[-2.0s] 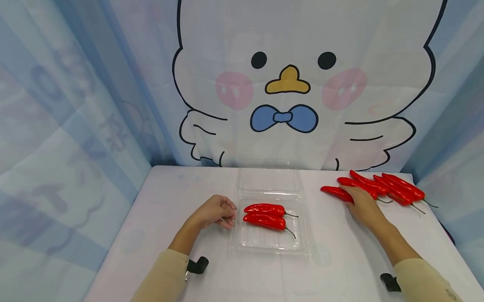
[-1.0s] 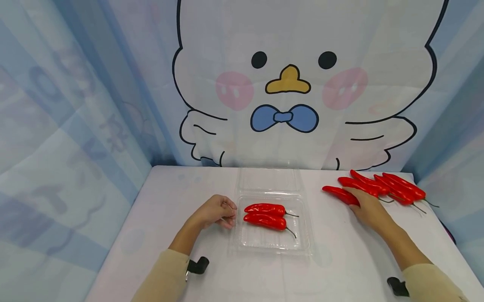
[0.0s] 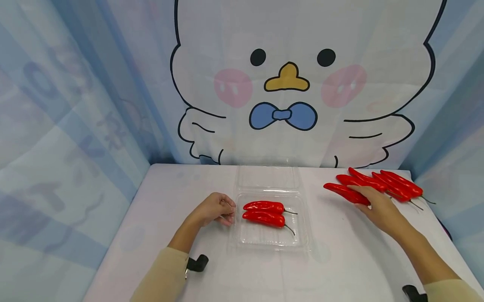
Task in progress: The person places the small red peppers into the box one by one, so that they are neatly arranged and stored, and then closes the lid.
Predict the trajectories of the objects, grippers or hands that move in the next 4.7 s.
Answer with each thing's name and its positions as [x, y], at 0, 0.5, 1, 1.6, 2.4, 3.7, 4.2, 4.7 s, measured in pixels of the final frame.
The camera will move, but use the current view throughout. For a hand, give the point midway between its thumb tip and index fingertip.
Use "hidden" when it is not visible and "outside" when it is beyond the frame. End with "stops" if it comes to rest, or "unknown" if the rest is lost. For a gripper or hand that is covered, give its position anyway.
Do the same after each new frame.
red pepper: [347, 193] [338, 192] [326, 193] [304, 196] [280, 207] [266, 223] [265, 227] [265, 228]
right hand: [352, 199] [344, 199] [332, 199] [311, 201] [288, 211] [273, 224] [271, 227] [273, 230]

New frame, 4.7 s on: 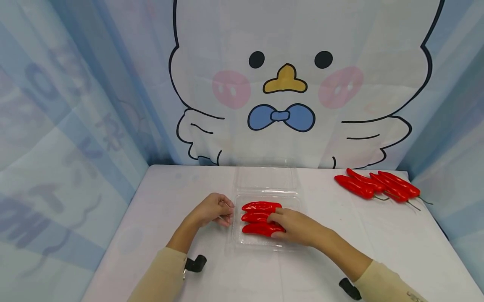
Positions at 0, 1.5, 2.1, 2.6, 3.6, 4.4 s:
right hand: [271, 230] [271, 232] [272, 232] [278, 225] [323, 197] [350, 187]

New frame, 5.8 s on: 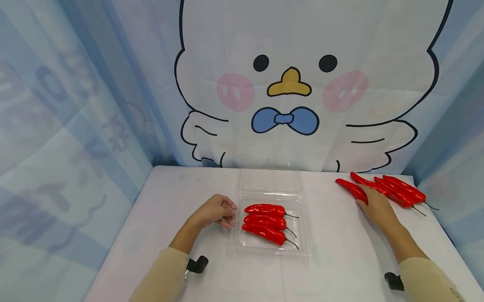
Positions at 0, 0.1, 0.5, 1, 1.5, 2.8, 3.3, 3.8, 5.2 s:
red pepper: [354, 190] [354, 190] [354, 190] [354, 191] [355, 192] [350, 193] [337, 194] [320, 199] [276, 223]
right hand: [356, 194] [356, 194] [356, 193] [357, 193] [358, 196] [355, 199] [343, 198] [327, 202] [287, 225]

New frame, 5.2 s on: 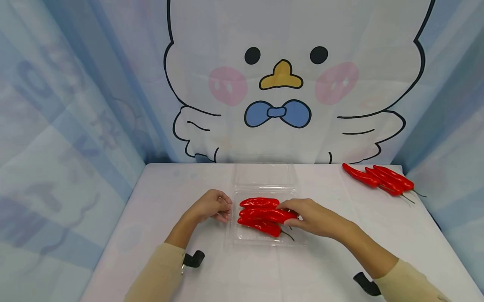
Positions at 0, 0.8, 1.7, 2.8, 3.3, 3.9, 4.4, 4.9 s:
red pepper: [271, 216] [264, 231] [259, 232] stops
right hand: [282, 217] [272, 231] [267, 233] [265, 234] [266, 235] [267, 235] [270, 232] [280, 224]

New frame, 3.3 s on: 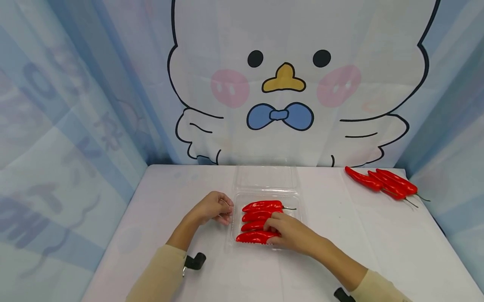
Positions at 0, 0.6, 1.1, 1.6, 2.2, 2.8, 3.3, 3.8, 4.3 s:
right hand: [268, 238] [268, 237] [272, 235] [282, 226] [304, 212] [329, 198] [347, 184] [361, 175] [365, 179]

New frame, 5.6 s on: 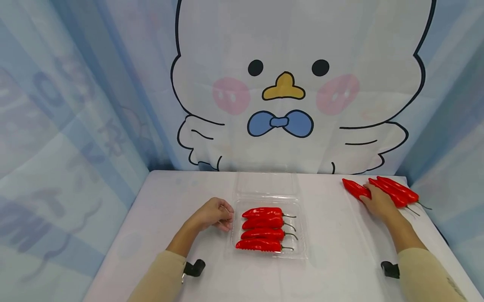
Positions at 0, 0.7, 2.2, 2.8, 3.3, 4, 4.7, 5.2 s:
red pepper: [358, 190] [357, 190] [353, 189] [337, 188] [318, 191] [297, 194] [278, 199] [267, 203]
right hand: [362, 192] [363, 193] [356, 191] [342, 190] [324, 192] [302, 195] [283, 199] [273, 204]

